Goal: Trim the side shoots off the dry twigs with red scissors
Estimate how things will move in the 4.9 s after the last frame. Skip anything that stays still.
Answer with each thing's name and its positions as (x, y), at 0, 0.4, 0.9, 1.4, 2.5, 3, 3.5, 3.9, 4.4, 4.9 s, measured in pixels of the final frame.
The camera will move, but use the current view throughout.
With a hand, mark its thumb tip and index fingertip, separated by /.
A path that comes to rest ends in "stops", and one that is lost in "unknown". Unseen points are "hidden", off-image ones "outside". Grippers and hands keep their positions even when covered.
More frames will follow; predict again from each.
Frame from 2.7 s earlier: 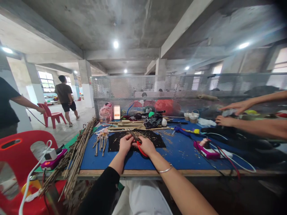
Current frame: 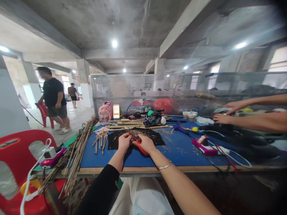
red-handled scissors: (138, 142) (138, 141) (138, 141) (137, 142) (139, 140) (139, 140) (138, 140) (140, 139) (142, 138) (144, 137)
thin dry twig: hidden hidden hidden hidden hidden hidden (110, 135) (131, 136) (136, 146) (134, 137)
right hand: (134, 142)/(137, 139) (134, 142)/(136, 137) (134, 141)/(136, 138) (134, 142)/(136, 138) (135, 139)/(138, 136) (135, 140)/(138, 135) (134, 140)/(137, 136) (136, 138)/(138, 135) (138, 137)/(141, 132) (138, 139)/(137, 136)

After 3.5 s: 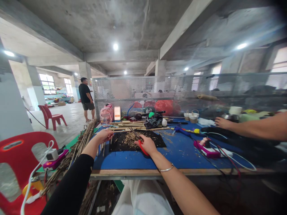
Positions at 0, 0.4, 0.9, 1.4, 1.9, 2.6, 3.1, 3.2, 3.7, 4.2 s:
red-handled scissors: (139, 142) (141, 140) (143, 140) (145, 139) (147, 138) (145, 139) (144, 140) (143, 141) (143, 139) (139, 140)
thin dry twig: (111, 137) (132, 138) (137, 148) (135, 139) (130, 137) (132, 138) (128, 138) (127, 139) (134, 150) (137, 153)
left hand: (115, 132)/(113, 134) (132, 132)/(132, 134) (137, 138)/(135, 138) (136, 137)/(134, 136) (128, 131)/(128, 132) (132, 134)/(132, 140) (123, 131)/(127, 133) (124, 131)/(128, 134) (132, 134)/(134, 133) (136, 136)/(137, 137)
right hand: (135, 142)/(139, 138) (137, 140)/(140, 137) (139, 139)/(142, 134) (139, 141)/(138, 138) (143, 142)/(141, 138) (142, 143)/(140, 138) (139, 145)/(139, 140) (139, 146)/(138, 140) (136, 139)/(136, 137) (133, 142)/(135, 136)

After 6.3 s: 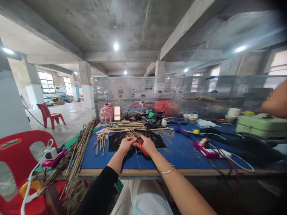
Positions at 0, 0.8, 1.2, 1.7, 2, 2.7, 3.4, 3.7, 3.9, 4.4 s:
thin dry twig: (137, 154) (138, 154) (138, 153) (138, 153) (138, 153) (137, 151) (137, 149) (138, 148) (138, 149) (136, 150)

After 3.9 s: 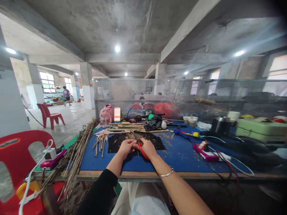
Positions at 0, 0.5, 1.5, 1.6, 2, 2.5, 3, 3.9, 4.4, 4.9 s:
thin dry twig: (138, 150) (136, 152) (136, 150) (136, 150) (136, 149) (135, 143) stops

